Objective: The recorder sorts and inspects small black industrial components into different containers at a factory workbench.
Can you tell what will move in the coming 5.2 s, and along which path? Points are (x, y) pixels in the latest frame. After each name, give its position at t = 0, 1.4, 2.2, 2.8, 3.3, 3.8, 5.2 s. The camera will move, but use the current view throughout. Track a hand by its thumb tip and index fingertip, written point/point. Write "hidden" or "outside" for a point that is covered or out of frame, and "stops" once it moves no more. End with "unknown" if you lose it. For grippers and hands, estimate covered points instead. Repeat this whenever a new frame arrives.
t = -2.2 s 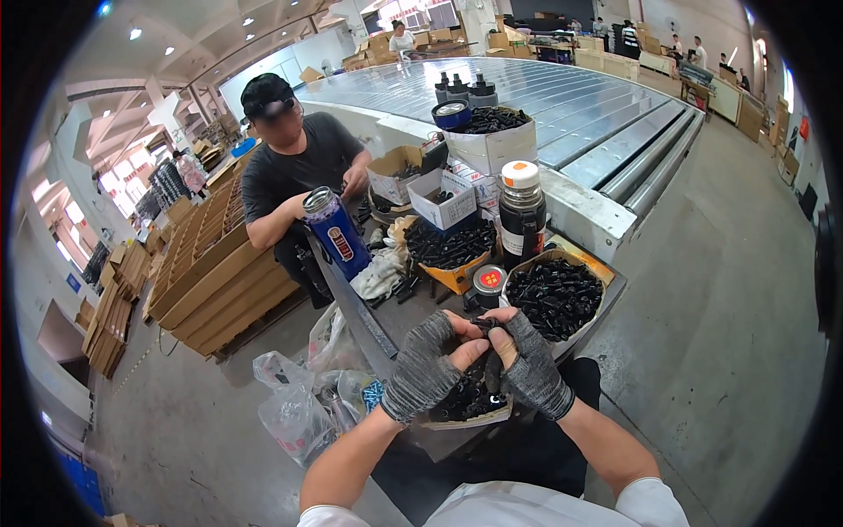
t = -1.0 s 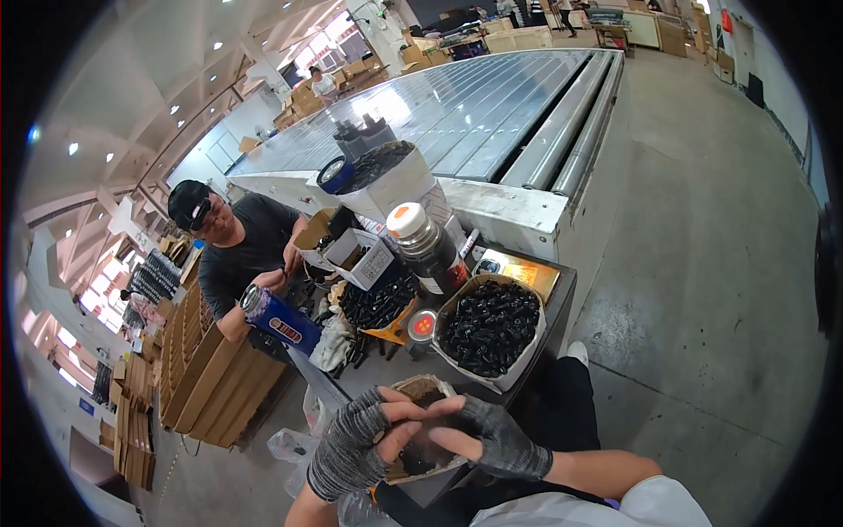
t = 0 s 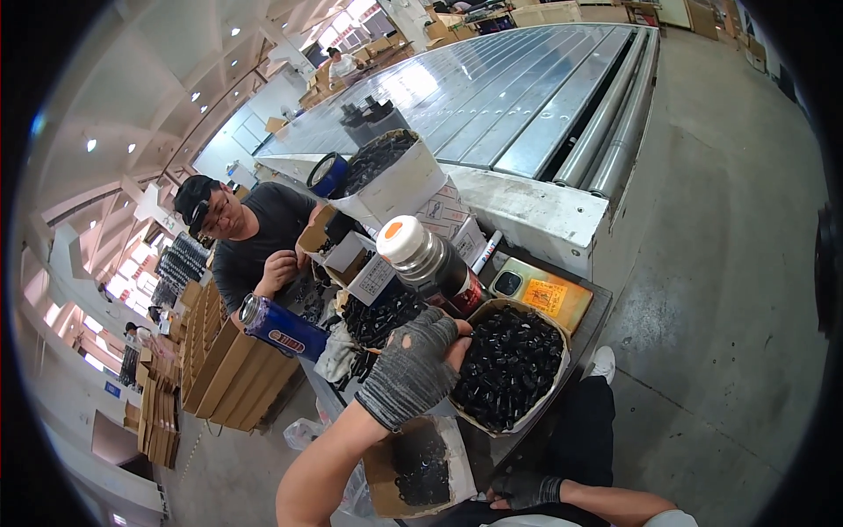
left hand: (461, 343)/(467, 330) (411, 392)/(409, 369) (408, 374)/(399, 366) (409, 386)/(401, 372) (407, 390)/(404, 373) (408, 395)/(406, 383) (424, 486)/(420, 476)
right hand: (490, 506)/(489, 499) (509, 504)/(506, 494) (497, 508)/(500, 500) (511, 510)/(508, 499) (486, 372)/(473, 366) (501, 366)/(485, 364) (441, 489)/(443, 471)

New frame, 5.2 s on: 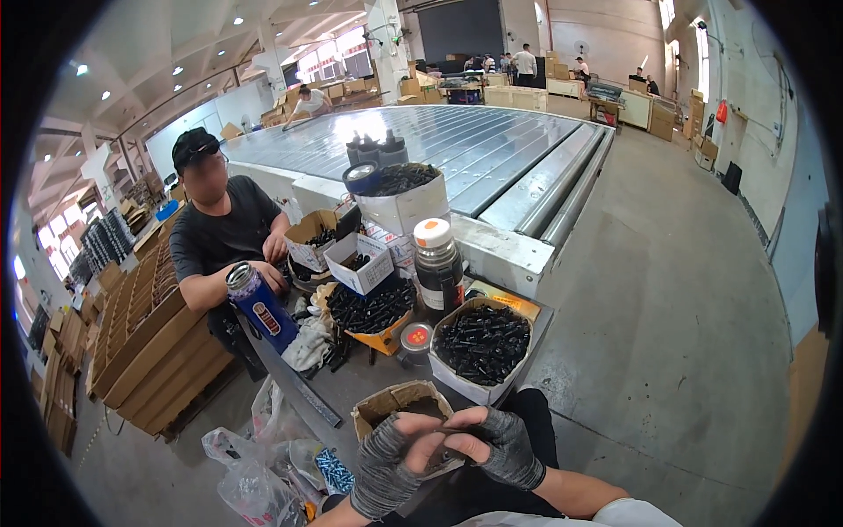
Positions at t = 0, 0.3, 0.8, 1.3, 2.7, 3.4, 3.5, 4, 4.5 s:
black bolt: (445, 430) (449, 429) (440, 434) (439, 437) (512, 432) (484, 423) (477, 422) (453, 415) (415, 412)
left hand: (438, 437)/(436, 426) (443, 439)/(441, 429) (434, 446)/(426, 445) (431, 451)/(433, 445) (438, 461)/(443, 429) (415, 431)/(416, 419) (407, 428)/(407, 419) (394, 421)/(394, 414) (378, 419)/(385, 413)
right hand: (448, 444)/(448, 428) (455, 435)/(455, 418) (449, 434)/(433, 408) (444, 438)/(426, 426) (522, 430)/(517, 424) (492, 426)/(485, 417) (483, 426)/(477, 416) (460, 423)/(458, 409) (427, 418)/(428, 406)

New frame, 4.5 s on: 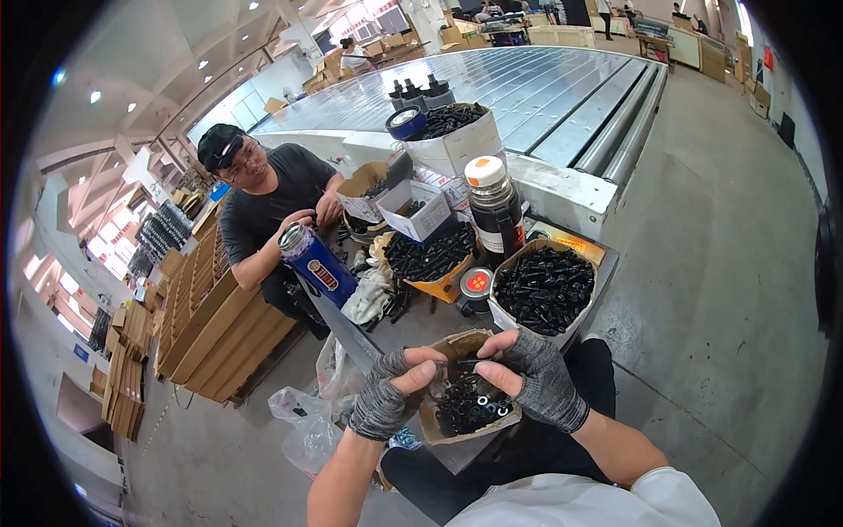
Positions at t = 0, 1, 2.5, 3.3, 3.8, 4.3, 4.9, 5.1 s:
black bolt: (470, 361) (458, 357) (476, 340) (481, 335) (478, 334) (484, 335) stops
left hand: (432, 369)/(440, 362) (436, 356)/(448, 348) (449, 361)/(449, 353) (452, 361)/(448, 363) (451, 352)/(450, 352) (459, 368)/(455, 351) (465, 366)/(469, 344) (475, 366)/(477, 343)
right hand: (482, 368)/(484, 355) (471, 365)/(474, 356) (482, 349)/(471, 331) (484, 347)/(484, 330) (484, 347)/(485, 330) (486, 346)/(488, 330) (491, 345)/(492, 327) (495, 345)/(494, 326)

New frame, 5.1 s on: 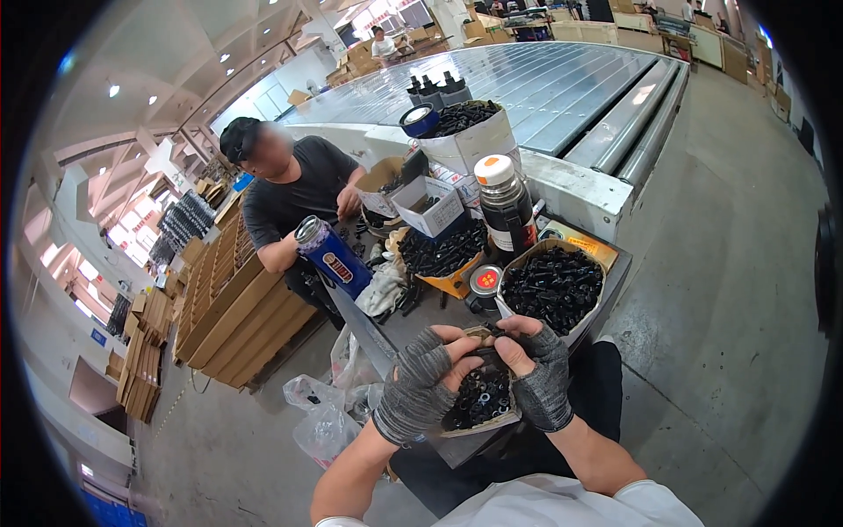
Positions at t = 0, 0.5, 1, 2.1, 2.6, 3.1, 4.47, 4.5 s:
left hand: (477, 363)/(479, 340) (482, 372)/(480, 348) (485, 369)/(483, 345) (477, 355)/(479, 338) (483, 374)/(487, 365) (491, 307)/(495, 296) (463, 397)/(474, 374) (462, 399)/(473, 376)
right hand: (498, 343)/(499, 324) (499, 345)/(500, 327) (501, 341)/(501, 322) (496, 348)/(494, 331) (490, 381)/(491, 359) (528, 423)/(524, 421) (520, 440)/(518, 438) (520, 441)/(518, 439)

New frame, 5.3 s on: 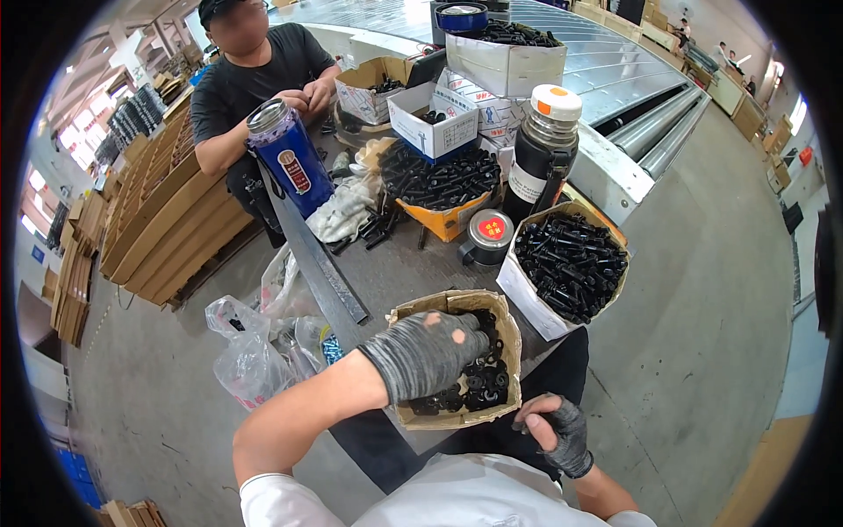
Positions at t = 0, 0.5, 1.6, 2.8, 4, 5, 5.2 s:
left hand: (453, 365)/(475, 346) (448, 376)/(467, 348) (347, 284)/(348, 264) (395, 251)/(377, 235) (465, 303)/(464, 285) (505, 343)/(522, 324) (502, 343)/(514, 328)
right hand: (527, 418)/(527, 417) (535, 413)/(546, 404) (465, 390)/(448, 363) (455, 394)/(441, 375) (492, 318)/(493, 269) (501, 350)/(503, 321) (508, 355)/(511, 321)

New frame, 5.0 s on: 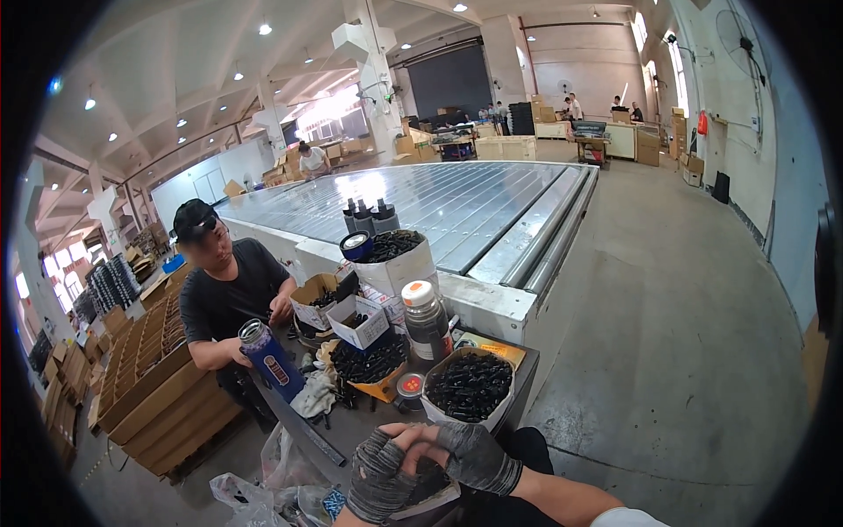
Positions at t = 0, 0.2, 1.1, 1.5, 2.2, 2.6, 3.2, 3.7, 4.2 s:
black bolt: hidden hidden (463, 432) (509, 445) (451, 451) (420, 443) (414, 442) (411, 438) (415, 424)
small black washer: hidden hidden hidden hidden (408, 460) (405, 448) (405, 444) (405, 439) hidden
left hand: (421, 444)/(420, 428) (420, 445)/(418, 432) (404, 461)/(403, 438) (415, 497)/(421, 476) (402, 466)/(402, 459) (396, 454)/(400, 446) (400, 445)/(404, 439) (397, 437)/(403, 438) (398, 449)/(398, 448)
right hand: (425, 451)/(417, 432) (426, 451)/(421, 431) (467, 436)/(465, 425) (511, 448)/(510, 439) (458, 455)/(453, 446) (429, 449)/(425, 440) (427, 444)/(422, 437) (426, 437)/(418, 437) (428, 429)/(422, 423)

